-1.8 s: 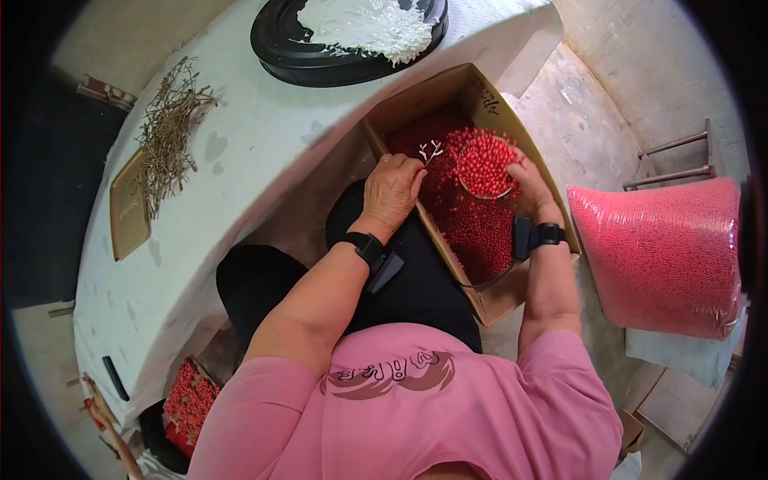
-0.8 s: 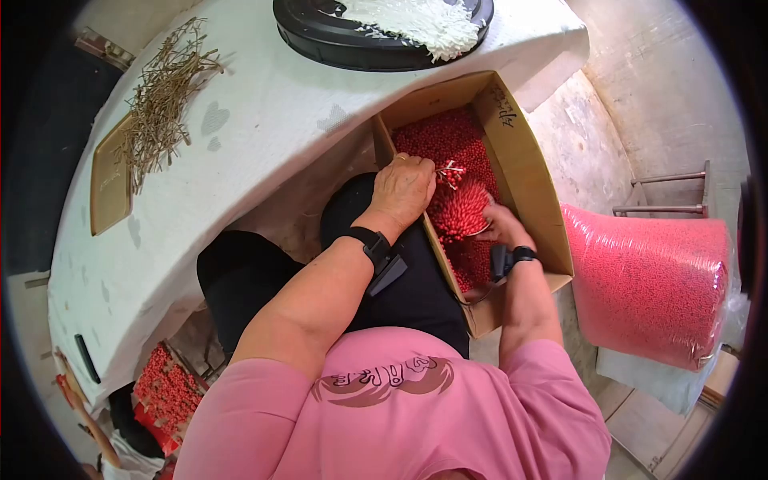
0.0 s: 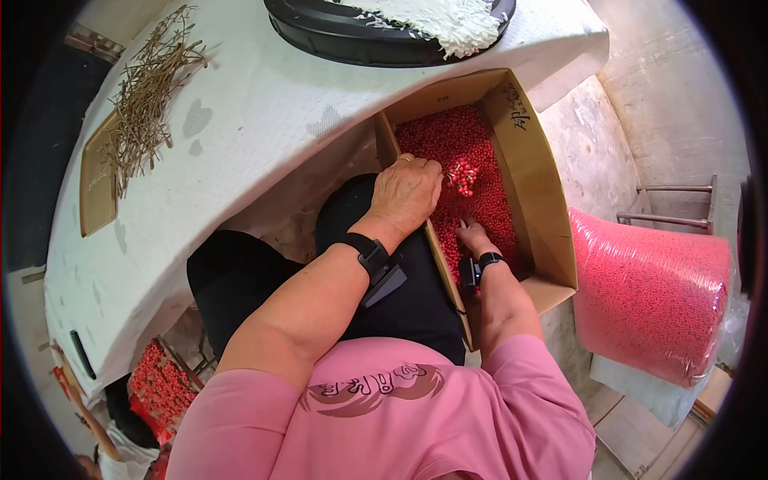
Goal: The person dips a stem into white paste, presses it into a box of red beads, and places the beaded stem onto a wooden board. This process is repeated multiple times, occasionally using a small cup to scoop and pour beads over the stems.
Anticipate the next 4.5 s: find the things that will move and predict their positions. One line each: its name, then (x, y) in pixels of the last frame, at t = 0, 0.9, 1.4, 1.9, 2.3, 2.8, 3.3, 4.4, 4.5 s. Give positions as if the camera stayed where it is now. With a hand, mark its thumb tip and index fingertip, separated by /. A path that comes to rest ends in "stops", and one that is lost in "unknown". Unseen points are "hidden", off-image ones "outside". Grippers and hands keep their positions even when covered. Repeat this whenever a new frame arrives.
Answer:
small white cup: (463, 224) (502, 176) (464, 226) (512, 158) (469, 212) (505, 210) (501, 189) hidden hidden
branched stem with red beads: (461, 176) (458, 172) (456, 167) (455, 178) (454, 186) (454, 188) (454, 187) (518, 176) (526, 180)
left hand: (439, 179)/(432, 178) (437, 179)/(431, 176) (438, 177)/(434, 173) (427, 185)/(428, 177) (430, 179)/(430, 175) (433, 179)/(431, 175) (434, 179)/(433, 174) (496, 206)/(494, 201) (498, 210)/(499, 205)
right hand: (453, 228)/(460, 212) (488, 186)/(513, 168) (470, 221)/(462, 211) (504, 172)/(531, 137) (460, 221)/(473, 206) (522, 205)/(516, 179) (500, 192)/(525, 167) (510, 205)/(501, 197) (514, 205)/(508, 199)

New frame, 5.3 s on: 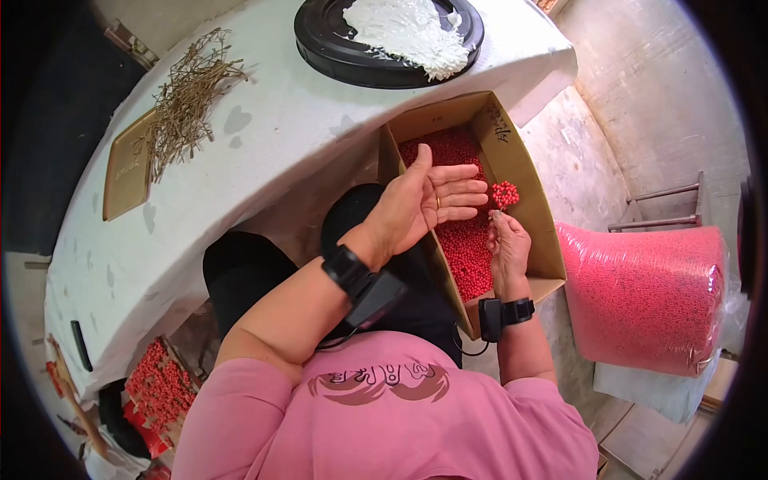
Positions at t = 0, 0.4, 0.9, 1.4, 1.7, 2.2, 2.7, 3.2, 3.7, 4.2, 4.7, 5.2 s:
branched stem with red beads: (504, 196) (496, 196) (479, 184) (464, 173) (441, 170) (181, 251) (180, 426) (180, 423) (183, 417) (184, 416) hidden hidden
left hand: (421, 142)/(475, 173) outside (120, 457)/outside (431, 208)/(430, 217) (433, 210)/(434, 219) (213, 289)/(221, 285) (195, 435)/(197, 434) (195, 432)/(197, 431) (197, 425)/(201, 425) (199, 424)/(202, 425) (156, 422)/(154, 409) unknown
right hand: (497, 212)/(492, 213) (491, 213)/(486, 212) (478, 203)/(474, 204) (464, 201)/(457, 198) (449, 204)/(440, 194) (439, 234)/(445, 209) (445, 223)/(453, 203) (455, 219)/(457, 201) (453, 227)/(451, 200) (444, 232)/(447, 208) (442, 246)/(436, 222) (430, 253)/(424, 231)

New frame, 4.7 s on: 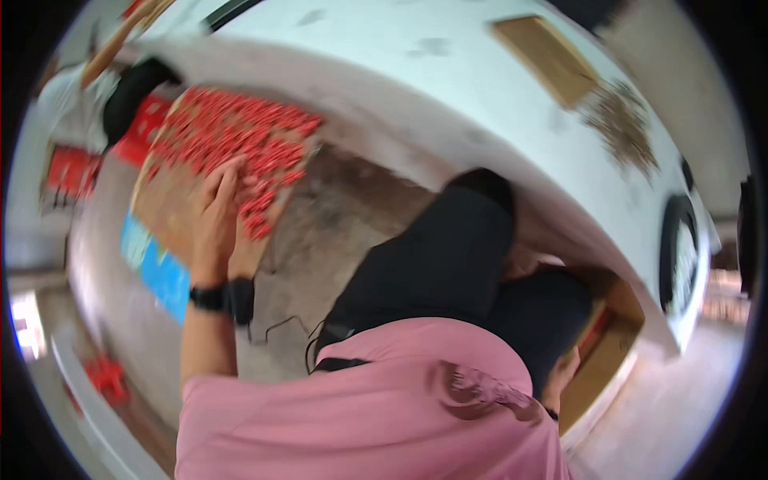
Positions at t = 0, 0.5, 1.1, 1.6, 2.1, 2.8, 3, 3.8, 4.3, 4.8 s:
branched brown stem with white tips: hidden hidden hidden (602, 115) (614, 124) (642, 193) (638, 187) (691, 295) (702, 287) (686, 283)
bare branched brown stem: hidden hidden hidden hidden (615, 135) (629, 183) (626, 184) (622, 156) (622, 162) (614, 179)
right hand: (561, 357)/(575, 344) (561, 355)/(575, 343) (562, 356)/(579, 344) (562, 355)/(579, 345) (591, 354)/(609, 343) (632, 211)/(628, 207) (627, 207)/(622, 207) (691, 316)/(693, 310) (701, 298)/(703, 296) (690, 300)/(687, 300)

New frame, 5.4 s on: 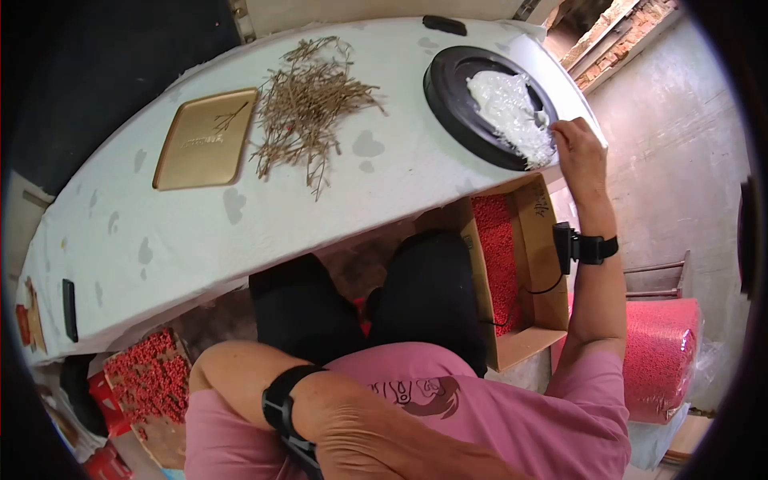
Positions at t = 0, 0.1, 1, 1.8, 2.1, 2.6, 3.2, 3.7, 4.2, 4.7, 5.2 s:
branched brown stem with white tips: (536, 125) (534, 119) (542, 150) (534, 138) (561, 167) (535, 142) (536, 92) (526, 127) (556, 151) (529, 123) (541, 149)
left hand: outside outside (270, 179)/(282, 184) (279, 184)/(285, 185) stops
right hand: (556, 130)/(555, 128) (552, 129)/(550, 128) (563, 165)/(559, 163) (551, 144)/(546, 145) (584, 168)/(579, 165) (554, 153)/(547, 152) (550, 106)/(547, 98) (546, 137)/(536, 135) (581, 160)/(576, 156) (549, 130)/(546, 129) (561, 152)/(556, 153)

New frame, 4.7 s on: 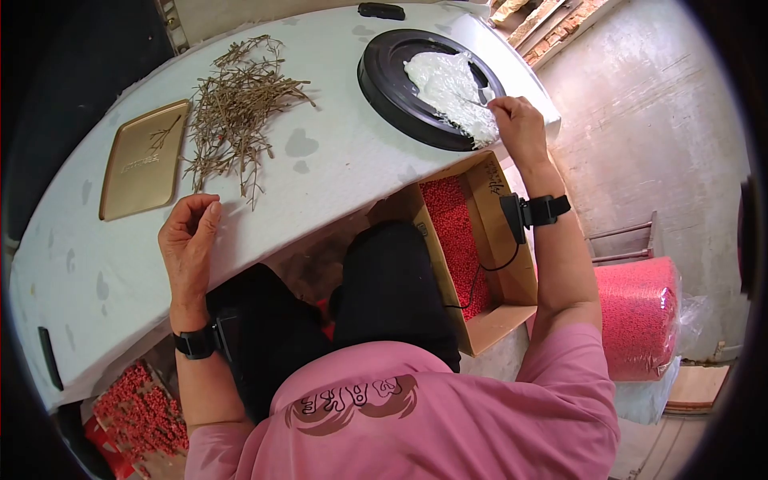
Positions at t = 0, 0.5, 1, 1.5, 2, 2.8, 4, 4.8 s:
branched brown stem with white tips: (473, 101) (487, 125) (512, 106) (487, 125) (480, 118) (479, 128) (493, 132) (481, 130)
right hand: (495, 106)/(492, 105) (510, 127)/(505, 128) (531, 116)/(528, 115) (506, 133)/(506, 129) (503, 130)/(502, 125) (502, 138)/(497, 134) (516, 126)/(515, 124) (498, 125)/(497, 123)

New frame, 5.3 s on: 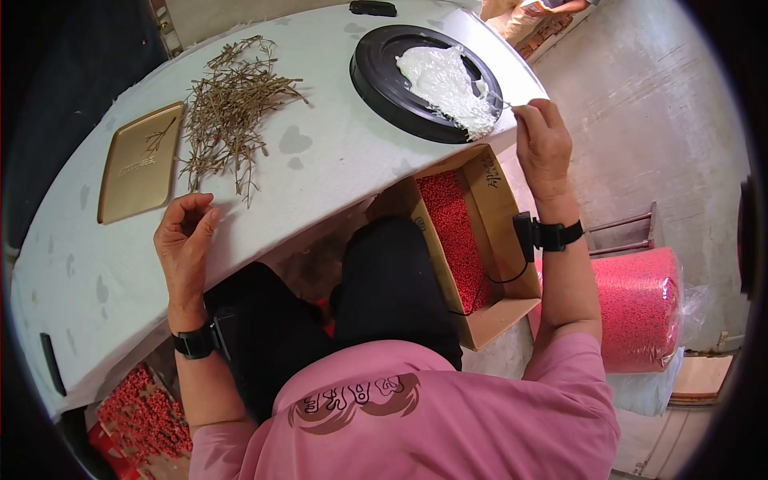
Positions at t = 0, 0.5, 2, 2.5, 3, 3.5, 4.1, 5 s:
branched brown stem with white tips: (498, 103) (480, 134) (519, 204) (464, 203) (460, 202) stops
left hand: (214, 213)/(209, 198) (215, 213)/(208, 199) (523, 222)/(523, 224) (451, 216)/(445, 214) (447, 211)/(446, 210) stops
right hand: (523, 118)/(519, 110) (499, 159)/(494, 151) (521, 230)/(528, 226) (466, 229)/(462, 228) (444, 260)/(436, 251) (439, 293)/(437, 293) (441, 290)/(437, 295) (453, 295)/(442, 287)

